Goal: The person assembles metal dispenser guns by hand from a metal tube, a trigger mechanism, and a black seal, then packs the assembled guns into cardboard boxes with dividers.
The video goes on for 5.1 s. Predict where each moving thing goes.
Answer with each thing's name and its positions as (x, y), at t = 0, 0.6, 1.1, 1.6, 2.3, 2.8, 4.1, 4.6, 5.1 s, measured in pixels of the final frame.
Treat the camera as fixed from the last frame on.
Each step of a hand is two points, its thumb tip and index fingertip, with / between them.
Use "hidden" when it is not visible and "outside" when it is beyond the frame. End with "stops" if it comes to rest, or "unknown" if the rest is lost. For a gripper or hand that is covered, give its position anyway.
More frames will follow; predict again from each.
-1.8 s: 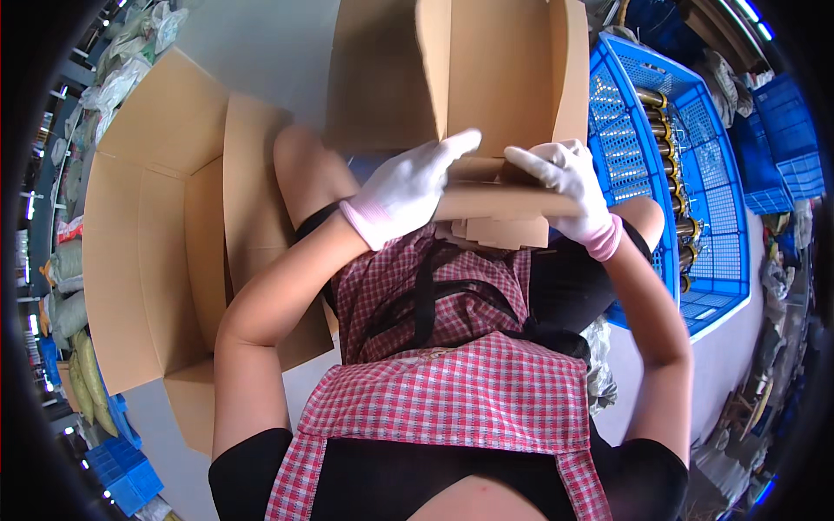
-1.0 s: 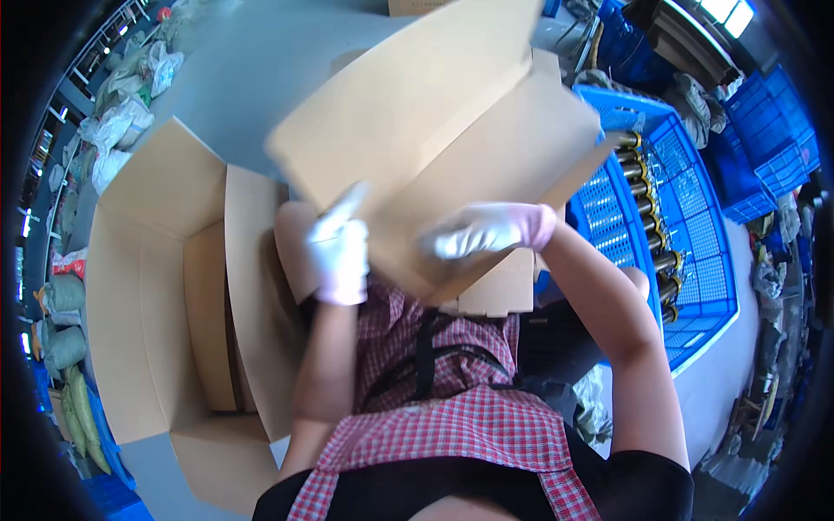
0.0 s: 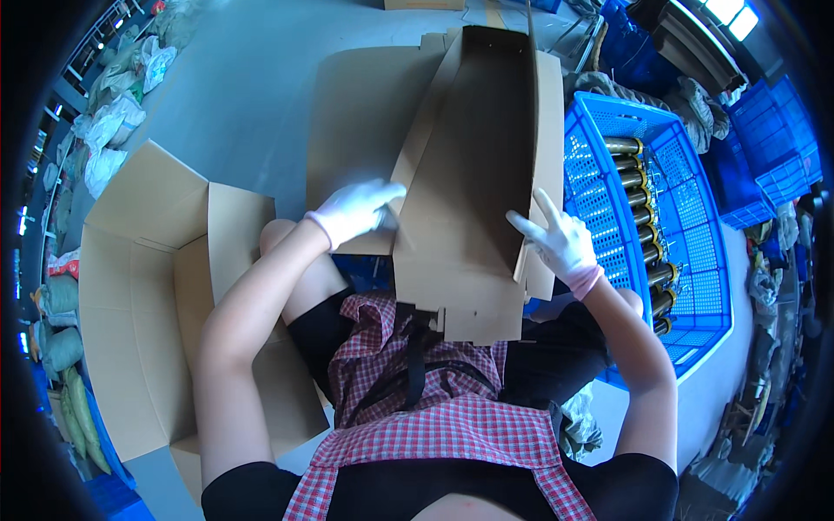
long cardboard box with lid: (472, 163) (490, 183) (488, 165) (479, 172) (489, 128) (464, 133) (441, 131) (431, 114) (431, 114)
olive dispenser gun with yellow caps: (618, 146) (618, 146) (618, 146) (618, 146) (604, 153) (646, 158) (431, 126) (411, 138) (411, 138)
olive dispenser gun with yellow caps: hidden hidden hidden (651, 331) (651, 331) (651, 331) (657, 331) (693, 296) (587, 282)
left hand: (374, 209)/(397, 196) (409, 292)/(421, 259) (489, 269)/(503, 227) (418, 288)/(413, 275) (528, 214)/(548, 196) (538, 109)/(533, 118) (401, 189)/(421, 181) (667, 170)/(644, 103) (644, 130)/(656, 99)
right hand: (536, 237)/(515, 221) (548, 288)/(534, 256) (535, 229)/(550, 211) (510, 238)/(529, 211) (576, 139)/(588, 164) (615, 186)/(616, 172) (656, 320)/(659, 328) (685, 320)/(642, 268) (706, 127)/(664, 106)

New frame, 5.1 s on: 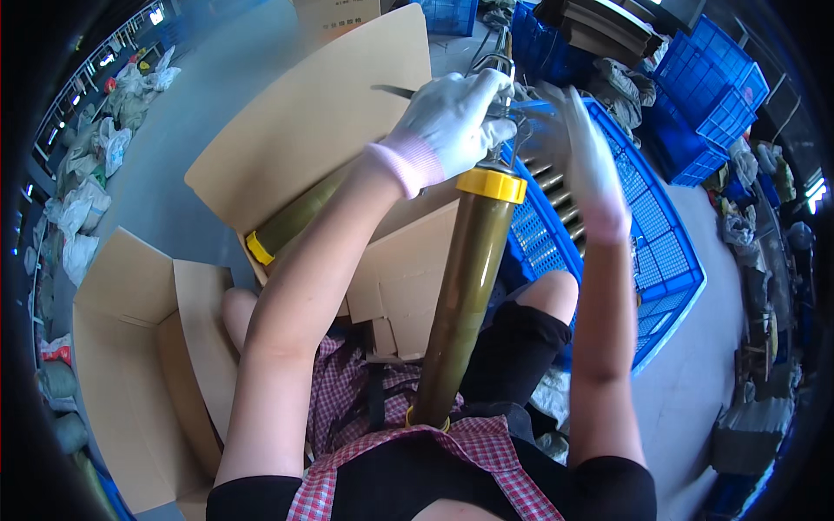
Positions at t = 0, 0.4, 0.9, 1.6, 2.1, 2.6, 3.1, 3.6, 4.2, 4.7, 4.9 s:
long cardboard box with lid: (326, 163) (326, 163) (326, 163) (326, 163) (326, 163) (343, 191) (354, 184) stops
olive dispenser gun with yellow caps: (313, 204) (313, 204) (313, 204) (313, 204) (349, 175) (328, 190) (328, 190) (328, 190) (320, 194) (331, 179) (331, 179)
olive dispenser gun with yellow caps: (467, 280) (467, 291) (469, 296) (477, 233) (373, 231) (364, 226) (369, 242) (375, 248) (339, 245) (347, 229) (347, 229)
left hand: (503, 124)/(505, 91) (515, 116)/(509, 101) (519, 137)/(515, 120) (433, 266)/(416, 206) (334, 195)/(334, 195) (354, 253)/(354, 215) (418, 197)/(423, 202) (431, 197)/(438, 195) (407, 196)/(412, 178) (408, 204)/(399, 175) (387, 196)/(395, 172)
right hand: (572, 94)/(533, 93) (503, 32)/(477, 39) (506, 71)/(484, 75) (571, 79)/(549, 69) (487, 150)/(488, 138) (461, 164)/(478, 164) (409, 179)/(452, 157) (414, 178)/(458, 164) (418, 188)/(467, 174) (432, 190)/(475, 151) (556, 313)/(557, 309)

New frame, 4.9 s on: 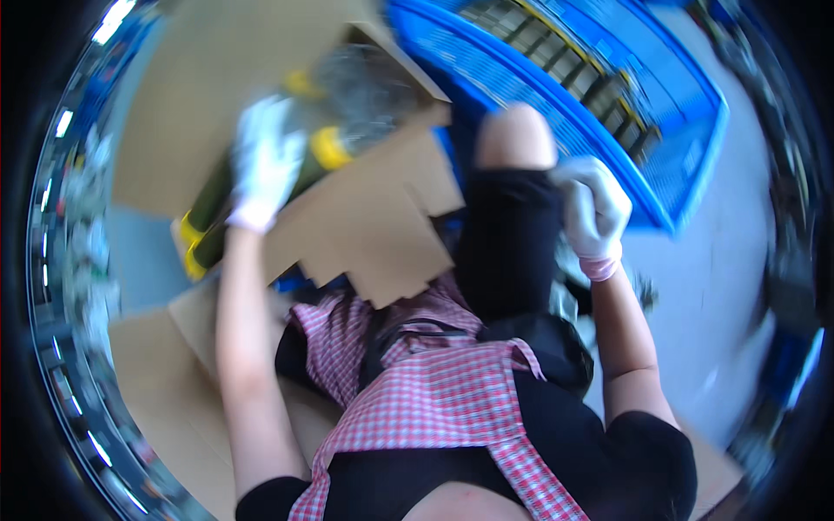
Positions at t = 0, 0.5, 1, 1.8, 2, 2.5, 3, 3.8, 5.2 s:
long cardboard box with lid: (280, 130) (280, 130) (280, 130) (280, 130) (280, 130) (280, 130) (280, 130) (280, 130) (286, 171)
black plastic nozzle: hidden hidden (600, 295) (486, 236) (505, 241) (338, 258) (384, 251) (216, 203) hidden
left hand: (292, 133)/(285, 105) (227, 195)/(221, 176) (454, 234)/(458, 195) (488, 254)/(476, 226) (503, 262)/(497, 231) (349, 279)/(348, 268) (398, 266)/(400, 258) (235, 181)/(251, 190) (223, 274)/(191, 269)
right hand: (556, 182)/(555, 176) (534, 281)/(543, 273) (595, 298)/(593, 283) (601, 281)/(604, 279) (601, 291)/(601, 292) (545, 288)/(538, 289) (583, 298)/(583, 302) (299, 302)/(272, 300) (421, 92)/(419, 44)

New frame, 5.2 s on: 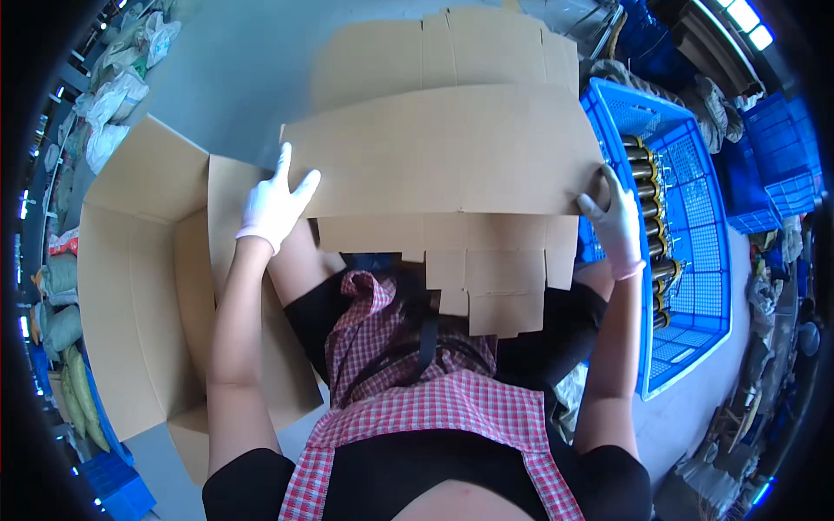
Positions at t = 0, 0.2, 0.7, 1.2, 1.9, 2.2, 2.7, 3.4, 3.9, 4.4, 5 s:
long cardboard box with lid: (443, 154) (439, 159) (438, 159) (437, 167) (418, 177) (420, 178) (433, 170) stops
olive dispenser gun with yellow caps: hidden hidden hidden (423, 220) (342, 229) hidden hidden hidden hidden hidden hidden
left hand: (311, 178)/(279, 144) (302, 200)/(286, 166) (297, 213)/(285, 168) (303, 220)/(288, 191) (298, 227)/(270, 204) (305, 240)/(282, 217) (374, 235)/(363, 197) (428, 215)/(431, 147) (436, 206)/(453, 152) (452, 224)/(459, 168) (420, 223)/(434, 183)
right hand: (581, 197)/(605, 167) (611, 182)/(617, 153) (600, 194)/(597, 164) (594, 195)/(601, 169) (511, 221)/(499, 177) (512, 221)/(501, 178) (508, 217)/(495, 174) (509, 224)/(506, 145) (513, 219)/(501, 149) (519, 205)/(521, 167) (566, 240)/(579, 214)

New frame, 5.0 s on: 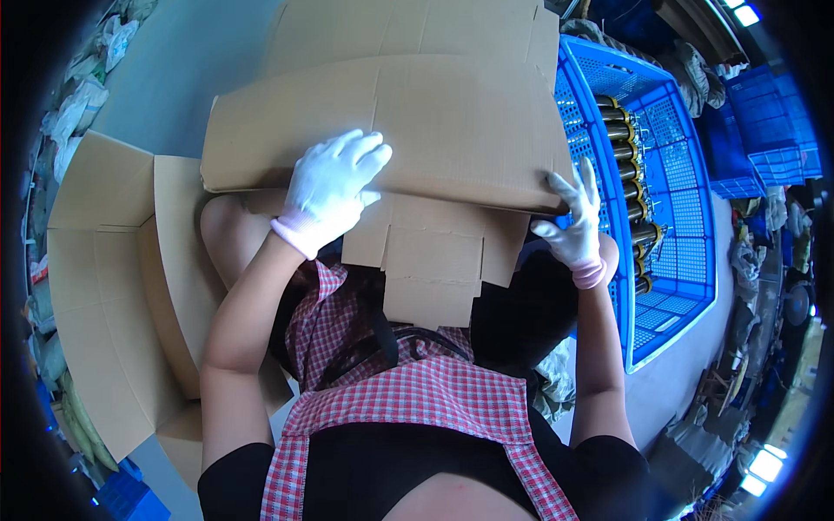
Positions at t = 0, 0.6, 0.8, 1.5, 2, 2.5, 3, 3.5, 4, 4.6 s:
long cardboard box with lid: (391, 133) (359, 126) (354, 132) (346, 161) (324, 166) (357, 165) (215, 260) (162, 386) (212, 309) (205, 309)
long cardboard box with lid: (417, 29) (417, 29) (417, 29) (417, 29) (417, 29) (417, 29) (417, 29) (417, 29) (417, 29) (442, 77)
left hand: (375, 195)/(386, 150) (451, 178)/(458, 154) (459, 183)/(467, 157) (347, 168)/(314, 140) (347, 181)/(312, 152) (347, 164)/(307, 135) (231, 154)/(261, 126) (124, 375)/(143, 362) (191, 329)/(191, 314) (192, 321)/(193, 323)
right hand: (539, 206)/(553, 177) (492, 98)/(495, 66) (467, 64)/(467, 52) (442, 133)/(443, 100) (304, 49)/(297, 35) (417, 36)/(414, 8) (440, 85)/(391, 63) (161, 349)/(170, 277) (260, 242)/(255, 228) (300, 162)/(303, 145)

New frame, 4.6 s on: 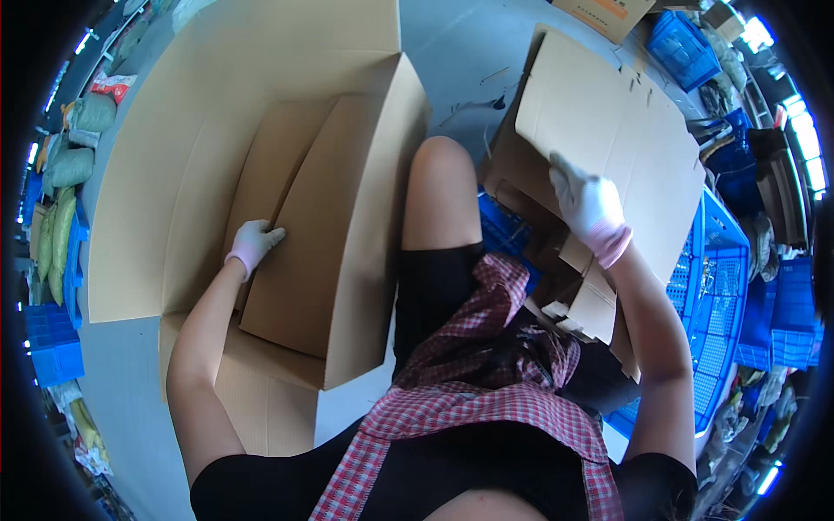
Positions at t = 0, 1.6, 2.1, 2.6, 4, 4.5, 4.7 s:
long cardboard box with lid: (310, 228) (520, 251) stops
long cardboard box with lid: (619, 169) (579, 195) (610, 183) (592, 203) (615, 200) (608, 194) (577, 182)
left hand: (283, 231)/(279, 232) (594, 172)/(597, 181) (583, 267)/(608, 224) (558, 257)/(595, 293) (580, 273)/(608, 247) (584, 269)/(585, 250) (528, 193)/(535, 170)
right hand: (557, 176)/(559, 164) (681, 240)/(685, 212) (602, 216)/(620, 186) (608, 298)/(607, 274) (624, 294)/(663, 287) (582, 288)/(588, 280) (608, 263)/(590, 266)

